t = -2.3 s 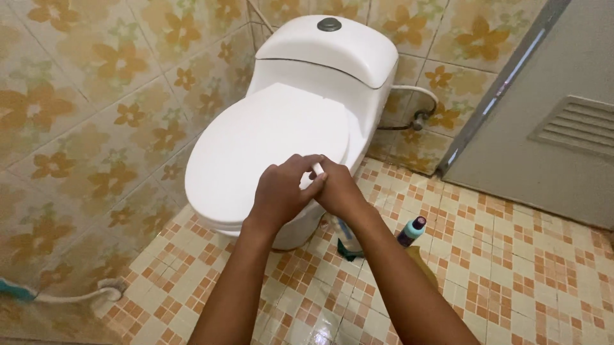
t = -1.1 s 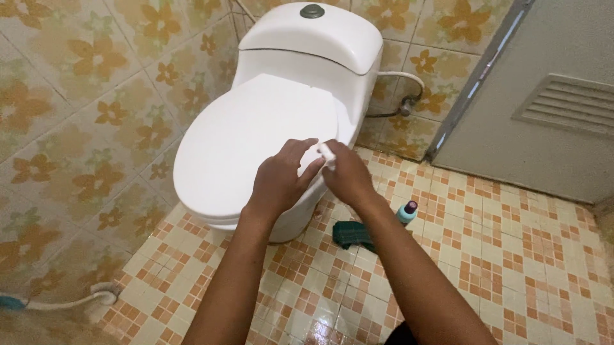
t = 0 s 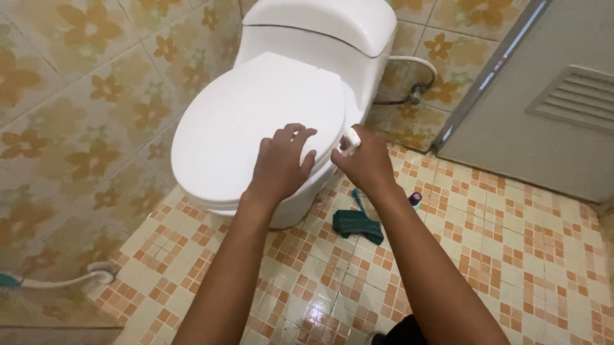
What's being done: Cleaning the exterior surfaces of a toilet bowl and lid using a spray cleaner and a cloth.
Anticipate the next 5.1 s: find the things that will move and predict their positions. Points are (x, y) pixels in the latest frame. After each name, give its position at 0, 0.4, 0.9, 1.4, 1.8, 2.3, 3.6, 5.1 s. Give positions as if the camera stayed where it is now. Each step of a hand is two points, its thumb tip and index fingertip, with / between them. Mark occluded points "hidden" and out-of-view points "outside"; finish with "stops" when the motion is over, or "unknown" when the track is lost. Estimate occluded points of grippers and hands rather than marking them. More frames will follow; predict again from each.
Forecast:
clear spray bottle with white trigger: (360, 169) (362, 173) (365, 179) (364, 176) (361, 177) (359, 179) (372, 177) (375, 173)
left hand: (312, 155)/(313, 132) (315, 157)/(315, 133) (326, 159)/(328, 134) (315, 155)/(324, 135) (308, 154)/(323, 137) (309, 154)/(318, 136) (316, 152)/(323, 134) (318, 153)/(326, 132)
right hand: (332, 152)/(339, 140) (335, 155)/(345, 145) (340, 163)/(345, 151) (336, 168)/(344, 159) (333, 170)/(339, 153) (332, 174)/(338, 159) (344, 157)/(352, 153) (348, 150)/(356, 143)

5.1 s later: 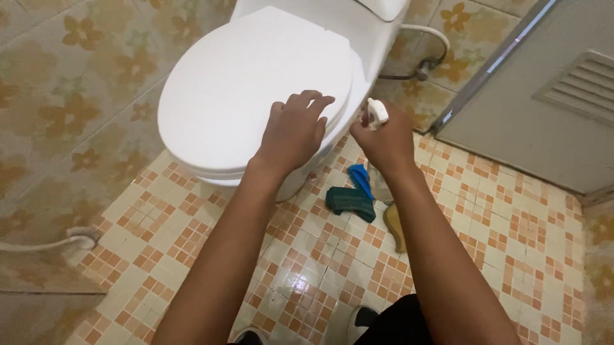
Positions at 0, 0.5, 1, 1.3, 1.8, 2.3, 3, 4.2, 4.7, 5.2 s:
clear spray bottle with white trigger: (380, 149) (386, 153) (381, 153) (377, 153) (345, 151) (307, 149) (258, 165) (307, 169) (331, 160) (331, 162)
left hand: (322, 122)/(332, 100) (321, 122)/(330, 102) (320, 122)/(328, 103) (316, 122)/(324, 104) (274, 112)/(278, 91) (212, 110)/(215, 91) (157, 119)/(158, 101) (226, 122)/(232, 109) (257, 126)/(262, 114) (258, 127)/(264, 115)
right hand: (353, 122)/(363, 115) (361, 128)/(371, 131) (350, 129)/(358, 119) (349, 130)/(355, 127) (313, 131)/(325, 128) (271, 138)/(281, 131) (216, 157)/(227, 148) (273, 156)/(278, 146) (300, 145)/(308, 136) (301, 142)/(310, 138)

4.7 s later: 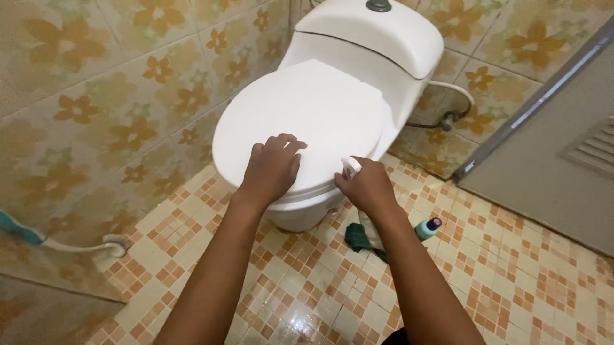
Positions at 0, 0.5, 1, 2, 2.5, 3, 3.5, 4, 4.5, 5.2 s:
clear spray bottle with white trigger: (362, 196) (363, 198) (350, 178) (221, 168) (229, 165) (230, 163) (233, 156) (230, 160) (224, 161) (210, 166)
left hand: (298, 158)/(303, 148) (298, 160)/(304, 149) (345, 193)/(341, 143) (250, 156)/(258, 134) (261, 149)/(270, 141) (260, 152)/(273, 136) (266, 141)/(277, 134) (256, 140)/(270, 130) (249, 142)/(263, 127) (234, 144)/(246, 130)
right hand: (334, 178)/(342, 171) (336, 176)/(344, 173) (348, 138)/(344, 138) (317, 150)/(330, 121) (310, 159)/(312, 141) (317, 124)/(319, 116) (326, 140)/(326, 134) (308, 140)/(309, 132) (291, 147)/(294, 137) (293, 145)/(295, 130)

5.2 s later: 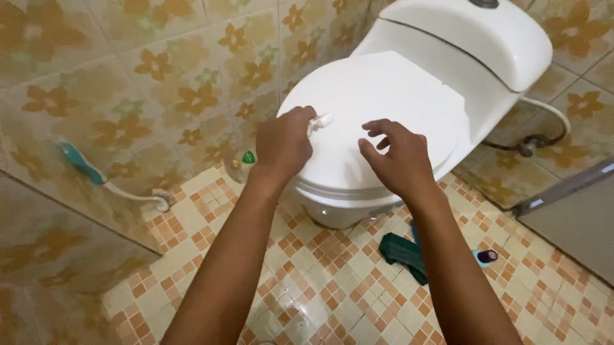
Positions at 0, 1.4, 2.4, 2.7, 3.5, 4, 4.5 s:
clear spray bottle with white trigger: (272, 149) (231, 155) (273, 160) (291, 158) (361, 154) (418, 151) (451, 165)
left hand: (299, 131)/(314, 119) (263, 140)/(273, 131) (304, 143)/(316, 135) (323, 144)/(333, 133) (392, 144)/(400, 123) (438, 143)/(433, 112) (469, 160)/(448, 105)
right hand: (360, 144)/(365, 129) (331, 143)/(335, 130) (347, 144)/(350, 130) (363, 143)/(368, 131) (404, 168)/(409, 135) (404, 180)/(438, 114) (442, 163)/(463, 122)

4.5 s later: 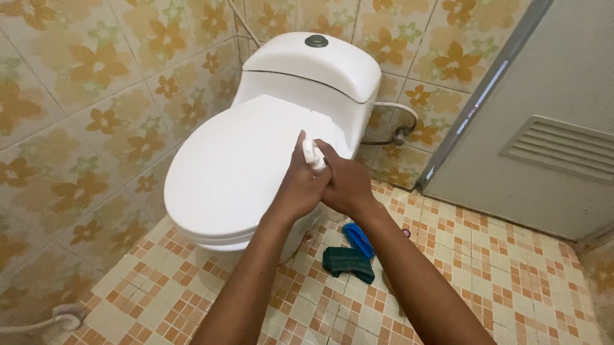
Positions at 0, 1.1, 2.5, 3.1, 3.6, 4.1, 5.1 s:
clear spray bottle with white trigger: (321, 176) (362, 183) (361, 187) (353, 184) (373, 189) (384, 194) (377, 204)
left hand: (329, 169)/(300, 132) (332, 189)/(327, 157) (315, 189)/(321, 166) (300, 187)/(305, 164) (311, 183)/(319, 162) (313, 185)/(322, 165) (302, 188)/(312, 168)
right hand: (315, 177)/(318, 140) (350, 177)/(346, 154) (328, 172)/(343, 165) (323, 172)/(333, 168) (343, 174)/(352, 166) (351, 178)/(360, 166) (344, 198)/(351, 185)

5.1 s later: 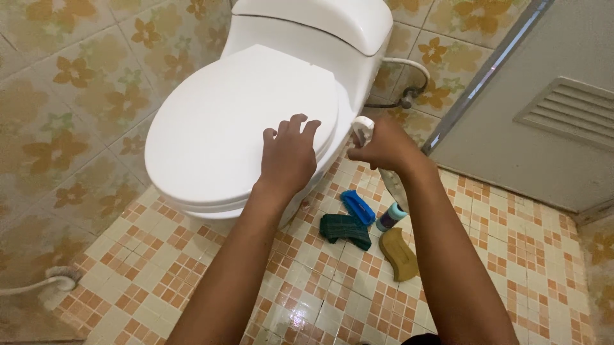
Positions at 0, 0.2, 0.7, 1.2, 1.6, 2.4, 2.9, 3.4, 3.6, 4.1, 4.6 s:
clear spray bottle with white trigger: (385, 165) (385, 165) (374, 161) (366, 158) (368, 164) (359, 163) (358, 156) (356, 145) (362, 147) (361, 148) (357, 150)
left hand: (303, 146)/(315, 124) (304, 145)/(316, 124) (310, 145)/(321, 123) (300, 142)/(312, 122) (290, 141)/(302, 122) (284, 148)/(296, 129) (281, 147)/(294, 129) (281, 146)/(293, 129) (276, 147)/(293, 129) stops
right hand: (348, 158)/(356, 144) (350, 159)/(357, 146) (343, 160)/(351, 149) (334, 156)/(342, 146) (337, 166)/(347, 159) (326, 163)/(335, 153) (325, 156)/(332, 144) (327, 132)/(327, 116) (319, 132)/(344, 133) (321, 133)/(347, 139) (323, 140)/(337, 139)

